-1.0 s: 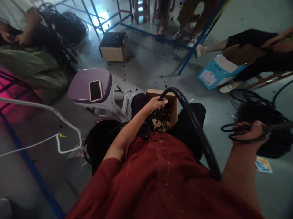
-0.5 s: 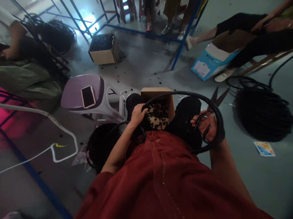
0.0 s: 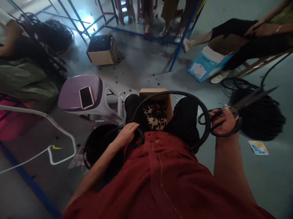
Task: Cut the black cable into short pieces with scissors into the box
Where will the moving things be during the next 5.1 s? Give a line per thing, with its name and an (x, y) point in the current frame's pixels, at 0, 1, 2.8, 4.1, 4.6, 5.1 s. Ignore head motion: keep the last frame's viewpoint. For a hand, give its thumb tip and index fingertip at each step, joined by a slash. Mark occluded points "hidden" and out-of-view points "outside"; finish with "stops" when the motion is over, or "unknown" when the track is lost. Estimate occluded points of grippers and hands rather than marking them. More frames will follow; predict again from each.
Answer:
large black-handled scissors: (234, 111) (175, 104) (199, 104) (170, 102) (177, 95) (167, 112)
black corrugated cable: (172, 92) (157, 106) (155, 102) (145, 112) (153, 105) (152, 101)
left hand: (135, 132)/(140, 125) (143, 99)/(141, 96) unknown
right hand: (224, 109)/(225, 109) (166, 113)/(168, 107) (197, 115)/(194, 107) (173, 114)/(167, 106) (172, 101)/(171, 96) (166, 121)/(165, 114)

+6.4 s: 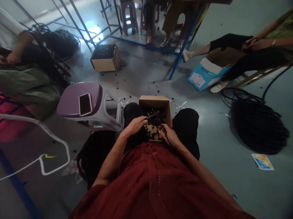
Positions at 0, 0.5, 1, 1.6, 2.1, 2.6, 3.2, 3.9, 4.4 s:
left hand: (147, 121)/(150, 120) (149, 122)/(148, 120) (149, 123)/(149, 120) (149, 122)/(150, 127) (148, 124)/(146, 125) (149, 125)/(148, 123) (149, 124)/(151, 128) (150, 123)/(151, 121) (150, 124)/(151, 122)

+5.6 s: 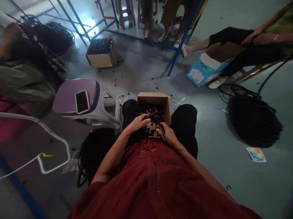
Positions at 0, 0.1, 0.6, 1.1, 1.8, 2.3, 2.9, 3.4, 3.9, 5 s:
large black-handled scissors: (160, 125) (160, 125) (160, 125) (160, 125) (159, 125) (159, 125) (159, 126) (159, 126) (167, 115) (202, 105)
black corrugated cable: (149, 116) (148, 116) (148, 117) (147, 118) (147, 118) (147, 118) (146, 120) (146, 118) (155, 126) (129, 112)
left hand: (150, 119)/(151, 118) (150, 120)/(149, 116) (148, 121)/(149, 118) (148, 122)/(148, 116) (148, 121)/(148, 117) (146, 121)/(147, 117) (147, 123)/(149, 120) (147, 121)/(148, 117) (157, 129)/(159, 127) (64, 132)/(62, 126)
right hand: (158, 130)/(158, 125) (158, 129)/(158, 125) (158, 130)/(158, 125) (158, 131)/(158, 128) (158, 131)/(159, 128) (156, 130)/(156, 125) (157, 132)/(157, 128) (157, 131)/(158, 130) (159, 122)/(161, 117) (194, 104)/(197, 104)

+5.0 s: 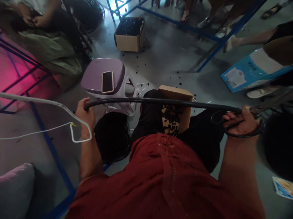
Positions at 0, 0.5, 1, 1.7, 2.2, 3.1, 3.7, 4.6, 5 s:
large black-handled scissors: (254, 113) hidden hidden (202, 116) (186, 125) (179, 126) (179, 126) (180, 127) (180, 128)
black corrugated cable: (158, 101) (149, 74) (165, 93) (184, 121) (173, 113) (173, 113) (173, 114) (174, 115) (177, 116)
left hand: (92, 106)/(91, 100) (61, 62)/(56, 54) (118, 100)/(116, 93) (183, 124)/(185, 119) (171, 113)/(171, 110) (172, 116)/(172, 113) (173, 117)/(172, 115) (174, 115)/(172, 120) (177, 116)/(173, 120)

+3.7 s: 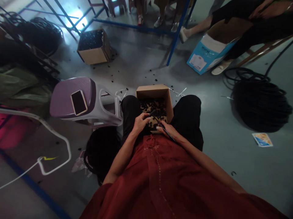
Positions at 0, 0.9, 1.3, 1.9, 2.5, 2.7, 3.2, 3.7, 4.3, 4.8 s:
large black-handled scissors: (160, 123) (161, 124) (161, 125) (164, 128) (166, 128) (165, 127) (166, 128) (163, 128) (162, 127) (162, 125)
black corrugated cable: (151, 114) (151, 116) (152, 117) (155, 118) (154, 122) (155, 120) (155, 123) (147, 125) (150, 121) (152, 117)
left hand: (150, 118)/(150, 116) (150, 117)/(151, 121) (151, 117)/(151, 121) (154, 118)/(151, 124) (153, 120)/(154, 126) (155, 120)/(150, 126) (155, 121)/(150, 126) (150, 121)/(152, 126) (151, 119)/(152, 124) (151, 118)/(153, 116)
right hand: (157, 128)/(157, 124) (160, 129)/(159, 126) (160, 128)/(159, 125) (162, 130)/(160, 126) (163, 131)/(161, 126) (163, 131)/(161, 126) (163, 133)/(162, 128) (161, 132)/(160, 127) (160, 131)/(159, 125) (160, 129)/(159, 124)

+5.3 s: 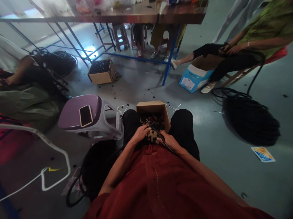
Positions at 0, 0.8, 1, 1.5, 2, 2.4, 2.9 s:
large black-handled scissors: (160, 134) (161, 136) (160, 136) (160, 124) (174, 115) (168, 116) (162, 133)
black corrugated cable: (151, 129) (152, 131) (152, 130) (153, 130) (157, 123) (156, 123) hidden
left hand: (150, 128)/(152, 129) (151, 131)/(150, 136) (152, 132)/(151, 135) (153, 134)/(154, 129) (151, 129)/(153, 127) (153, 125)/(154, 130) unknown
right hand: (158, 139)/(158, 136) (158, 139)/(158, 136) (159, 139)/(158, 136) (156, 130)/(157, 128) (166, 120)/(168, 115) (162, 120)/(164, 117) (158, 137)/(158, 133)

